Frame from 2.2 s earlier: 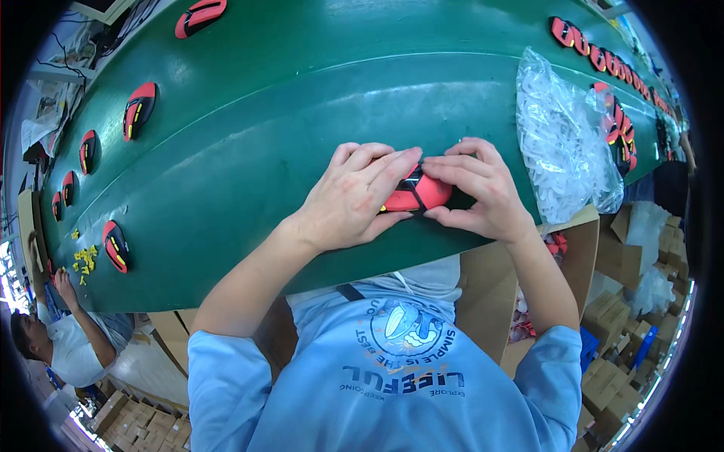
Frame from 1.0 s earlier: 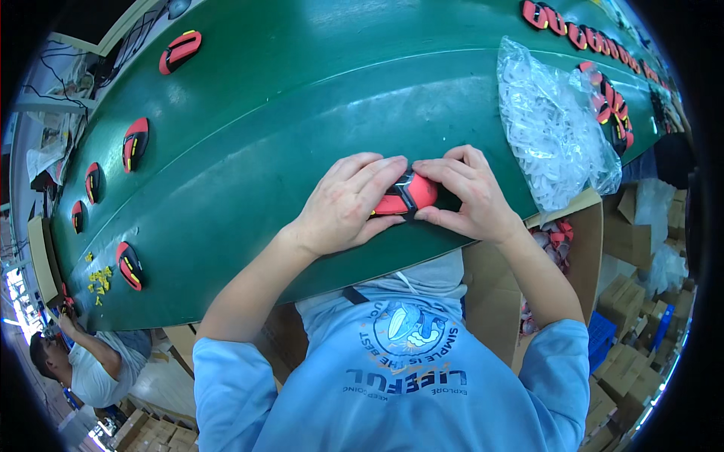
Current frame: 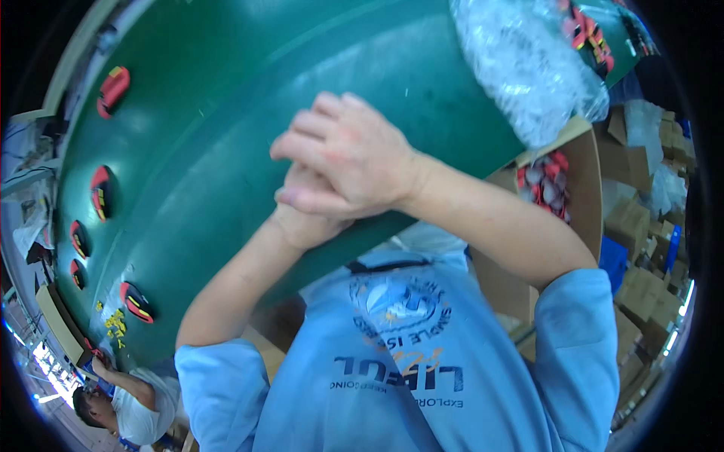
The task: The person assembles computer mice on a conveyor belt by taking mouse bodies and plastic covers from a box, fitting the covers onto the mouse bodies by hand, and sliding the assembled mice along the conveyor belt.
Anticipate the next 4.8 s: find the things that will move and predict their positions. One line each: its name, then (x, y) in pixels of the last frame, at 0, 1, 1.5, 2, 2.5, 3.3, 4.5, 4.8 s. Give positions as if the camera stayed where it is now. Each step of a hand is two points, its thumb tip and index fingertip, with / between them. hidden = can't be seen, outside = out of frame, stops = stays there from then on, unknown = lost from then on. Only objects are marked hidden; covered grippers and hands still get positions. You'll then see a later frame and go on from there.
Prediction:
red and black mouse: (284, 115) (172, 35) stops
red and black mouse: outside outside outside (315, 132) (365, 132) (364, 141) (376, 127) (373, 137)
red plastic mouse cover: (308, 94) (178, 17) (178, 17) (178, 17) (178, 17) (178, 17) hidden hidden
left hand: (364, 194)/(374, 152) (271, 107)/(246, 90) (290, 110)/(268, 88) (320, 119)/(309, 101) (376, 163)/(342, 112) (374, 162)/(369, 110) (344, 155)/(353, 128) (334, 156)/(344, 128)
right hand: (296, 190)/(289, 152) (389, 207)/(391, 201) outside (456, 90)/(453, 73) (533, 75)/(533, 71) (413, 126)/(403, 115) (386, 156)/(382, 125) (554, 171)/(551, 168)

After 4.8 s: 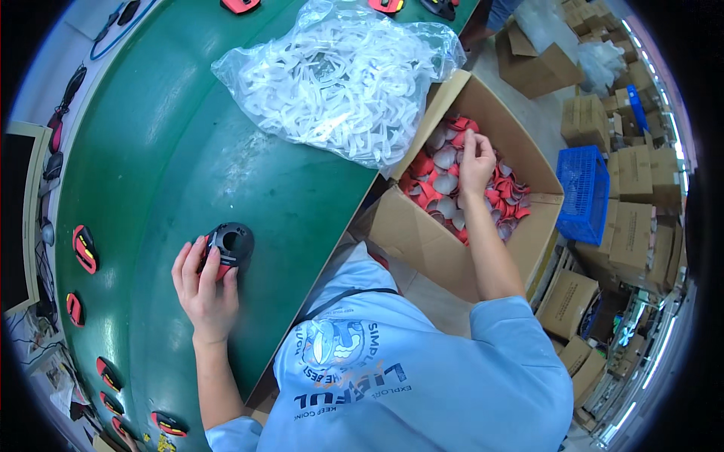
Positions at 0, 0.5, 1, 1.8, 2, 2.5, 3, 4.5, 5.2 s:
red plastic mouse cover: hidden (463, 139) (261, 229) (273, 237) (270, 234) (274, 210) (260, 227) (260, 220) hidden
left hand: (227, 267)/(216, 247) (241, 267)/(225, 244) (251, 261)/(240, 241) (265, 263)/(229, 229) (267, 257)/(246, 229) (261, 256)/(223, 226) (261, 258)/(213, 223) (262, 253)/(249, 224) (253, 258)/(243, 232)
right hand: (455, 138)/(452, 136) (475, 150)/(478, 141) (248, 214)/(234, 208) (261, 214)/(243, 213) (264, 210)/(247, 202) (286, 236)/(251, 201) (275, 250)/(236, 218) (272, 233)/(238, 204) (193, 297)/(176, 269)

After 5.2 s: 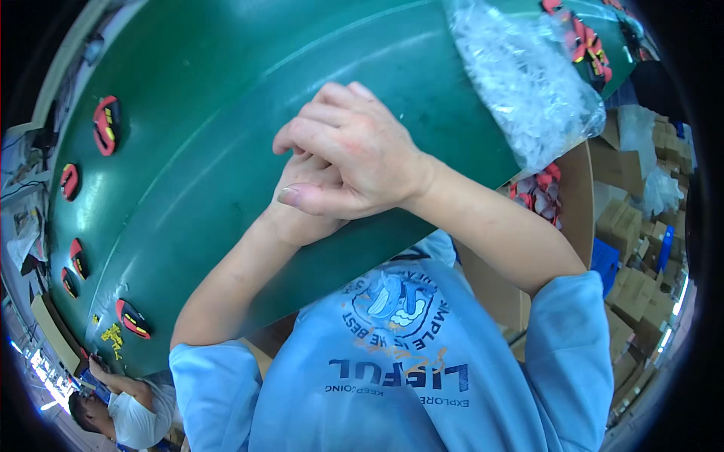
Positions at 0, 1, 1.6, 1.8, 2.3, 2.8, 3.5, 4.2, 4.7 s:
red and black mouse: hidden outside (339, 173) (340, 170) (361, 158) (355, 157) (347, 151) (338, 160) (345, 157)
clear plastic insert: hidden hidden (362, 138) (368, 151) (364, 152) (359, 153) (361, 143) (360, 136) (365, 146)
left hand: (366, 182)/(377, 151) (373, 3)/outside (363, 179)/(339, 122) (363, 180)/(349, 126) (354, 174)/(347, 117) (359, 174)/(355, 122) (361, 168)/(340, 112) (368, 166)/(342, 108) (368, 166)/(351, 125)
right hand: (295, 192)/(288, 148) (508, 81)/(511, 75) (386, 145)/(382, 139) (381, 153)/(384, 147) (383, 186)/(376, 148) (374, 157)/(374, 146) (379, 151)/(383, 141) (374, 142)/(380, 134) (384, 150)/(380, 141)

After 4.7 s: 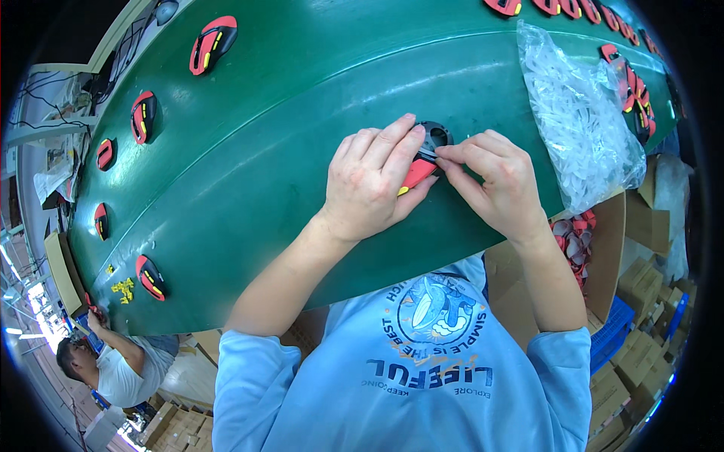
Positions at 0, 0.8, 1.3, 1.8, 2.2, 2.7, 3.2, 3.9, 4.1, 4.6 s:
red and black mouse: (419, 157) (424, 158) (375, 153) (407, 160) (405, 177) (404, 183) (414, 183) (412, 183) (385, 146) (328, 79)
red plastic mouse cover: hidden hidden hidden (561, 226) (459, 181) (438, 178) (448, 177) (445, 181) (412, 135) (341, 56)
left hand: (425, 175)/(418, 131) (423, 173)/(424, 131) (378, 167)/(384, 115) (402, 179)/(391, 109) (413, 203)/(412, 130) (423, 205)/(422, 140) (423, 207)/(426, 148) (417, 205)/(444, 182) (410, 212)/(435, 178) (334, 84)/(336, 50)
right hand: (445, 161)/(443, 152) (449, 181)/(438, 154) (540, 203)/(542, 195) (561, 225)/(565, 223) (489, 186)/(486, 177) (443, 197)/(442, 148) (451, 200)/(443, 149) (448, 138)/(448, 95) (347, 176)/(343, 139) (498, 130)/(501, 118)

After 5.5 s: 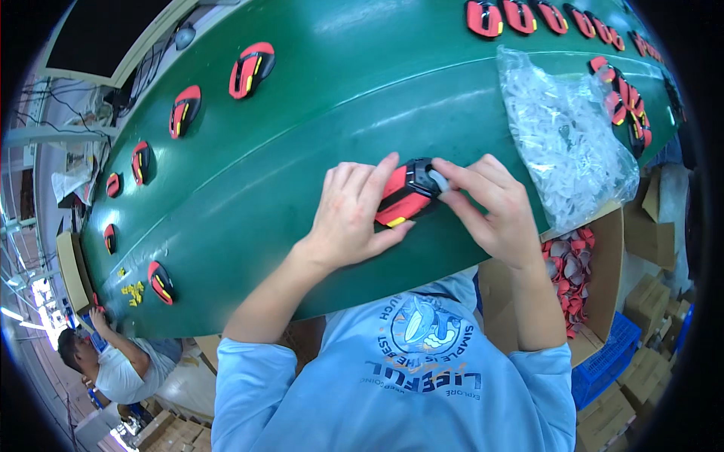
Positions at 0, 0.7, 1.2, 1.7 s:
red and black mouse: (405, 193) (406, 203) (422, 201) (434, 199)
clear plastic insert: (438, 180) (424, 187) hidden hidden
left hand: (400, 221)/(394, 151) (406, 229)/(415, 170) (404, 221)/(411, 174) (384, 204)/(401, 163)
right hand: (452, 194)/(445, 169) (434, 196)/(438, 189) (428, 228)/(419, 196) (557, 247)/(562, 247)

